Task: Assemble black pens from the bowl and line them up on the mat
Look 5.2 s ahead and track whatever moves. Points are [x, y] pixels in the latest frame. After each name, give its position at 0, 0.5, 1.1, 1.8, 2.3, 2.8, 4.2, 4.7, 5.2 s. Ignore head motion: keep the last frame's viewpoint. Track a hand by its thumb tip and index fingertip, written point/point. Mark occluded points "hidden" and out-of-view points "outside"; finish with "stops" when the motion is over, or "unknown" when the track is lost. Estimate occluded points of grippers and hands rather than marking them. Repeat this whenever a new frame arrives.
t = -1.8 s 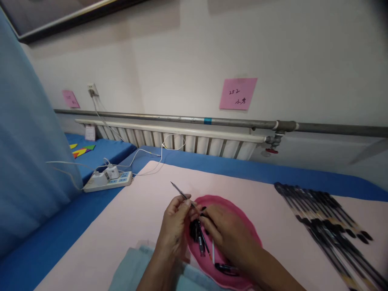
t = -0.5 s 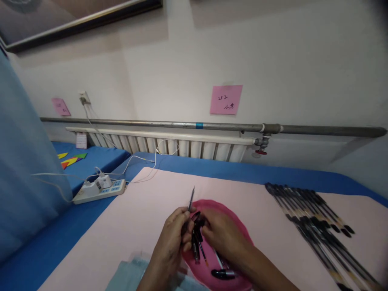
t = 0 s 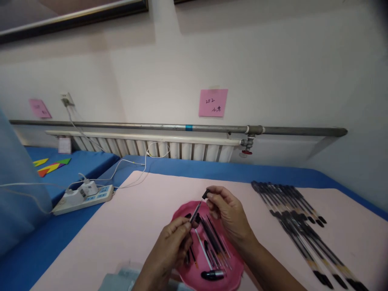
black pen with clear barrel: [190, 221] [189, 220] [166, 212] [162, 210] [167, 211] [181, 221] [188, 223] [191, 223] [179, 215]
black rubber pen grip: [206, 194] [197, 203] [169, 196] [165, 195] [169, 197] [188, 208] [194, 211] [197, 212] [184, 202]
silver pen tip: hidden hidden hidden hidden hidden [199, 200] [199, 202] [192, 198] [186, 194]
left hand: [194, 218]/[197, 226] [193, 218]/[194, 228] [171, 206]/[172, 212] [166, 205]/[169, 209] [171, 206]/[173, 211] [187, 215]/[182, 227] [188, 221]/[186, 231] [194, 219]/[195, 228] [182, 210]/[181, 223]
right hand: [207, 193]/[207, 190] [198, 200]/[200, 198] [197, 203]/[194, 201] [189, 228]/[185, 233] [186, 225]/[180, 230] [200, 202]/[200, 200] [198, 205]/[194, 200] [196, 200]/[192, 198] [201, 194]/[191, 196]

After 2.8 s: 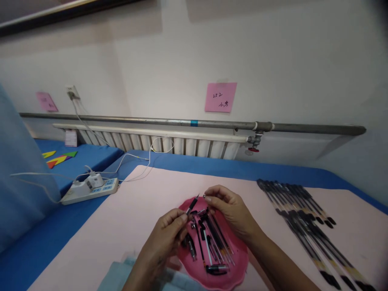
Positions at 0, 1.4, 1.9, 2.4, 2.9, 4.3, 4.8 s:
black pen with clear barrel: [186, 215] [193, 218] [197, 218] [184, 209] [183, 209] [193, 215] [194, 214]
black rubber pen grip: [193, 203] [200, 207] [203, 208] [189, 197] [187, 198] [198, 204] [199, 204]
silver pen tip: [204, 196] [205, 198] [198, 193] [192, 189] [190, 190] [201, 197] [202, 198]
left hand: [193, 210]/[187, 222] [194, 216]/[192, 225] [200, 214]/[200, 223] [188, 205]/[186, 218] [186, 207]/[185, 217] [195, 215]/[198, 222] [196, 214]/[197, 223]
right hand: [206, 198]/[205, 196] [204, 200]/[199, 196] [202, 195]/[197, 194] [207, 189]/[196, 191] [205, 192]/[198, 191] [201, 195]/[198, 194] [202, 195]/[199, 194]

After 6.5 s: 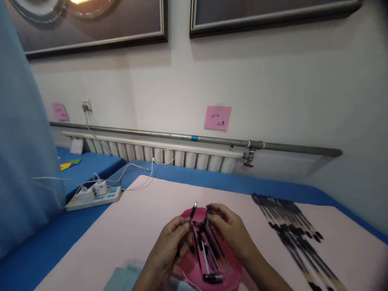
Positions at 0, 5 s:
left hand: [192, 221]/[190, 228] [215, 254]/[215, 249]

